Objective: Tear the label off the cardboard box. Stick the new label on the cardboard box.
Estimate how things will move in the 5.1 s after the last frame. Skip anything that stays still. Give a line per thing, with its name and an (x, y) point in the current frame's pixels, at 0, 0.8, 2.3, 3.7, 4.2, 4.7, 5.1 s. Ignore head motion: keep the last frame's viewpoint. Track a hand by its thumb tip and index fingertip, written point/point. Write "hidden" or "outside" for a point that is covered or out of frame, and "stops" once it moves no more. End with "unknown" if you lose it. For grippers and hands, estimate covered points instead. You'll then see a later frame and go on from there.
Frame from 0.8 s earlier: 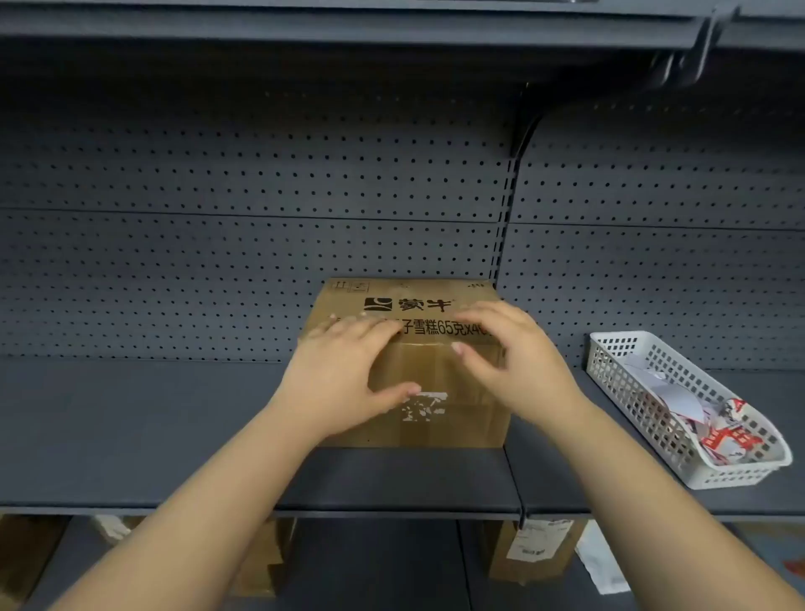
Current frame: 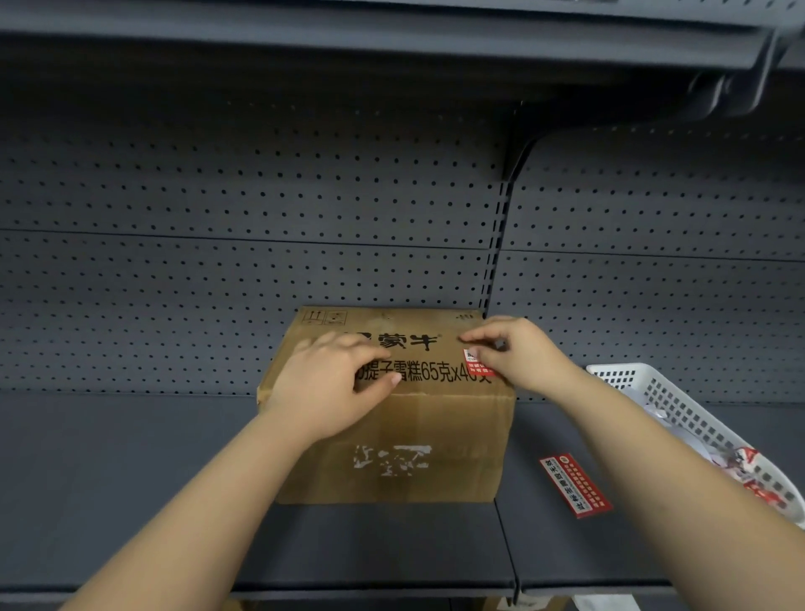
red and white sticker label: (478, 365) (488, 365) (454, 526) (403, 495) (390, 472) (390, 464) (391, 464)
left hand: (400, 371)/(392, 350) (400, 372)/(394, 353) (425, 487)/(428, 459) (372, 473)/(369, 475) (366, 450)/(361, 458) (365, 443)/(358, 453) (365, 442)/(358, 452)
right hand: (472, 352)/(459, 339) (482, 337)/(478, 346) (444, 510)/(454, 477) (425, 473)/(430, 475) (415, 459)/(425, 457) (411, 445)/(426, 459) (414, 444)/(426, 455)

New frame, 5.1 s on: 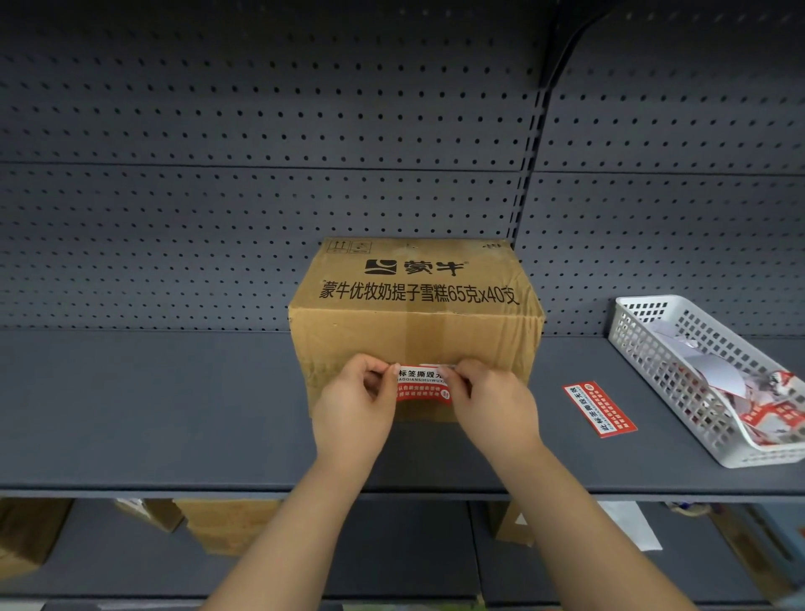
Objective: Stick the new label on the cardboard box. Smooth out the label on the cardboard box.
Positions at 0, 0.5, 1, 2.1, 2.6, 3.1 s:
left hand: (397, 362)/(390, 372) (387, 362)/(370, 389) (418, 427)/(422, 368) (412, 451)/(411, 387) (412, 469)/(409, 402) (400, 477)/(401, 412)
right hand: (444, 364)/(455, 377) (444, 365)/(462, 390) (442, 424)/(427, 378) (446, 430)/(433, 378) (440, 458)/(430, 399) (479, 460)/(462, 405)

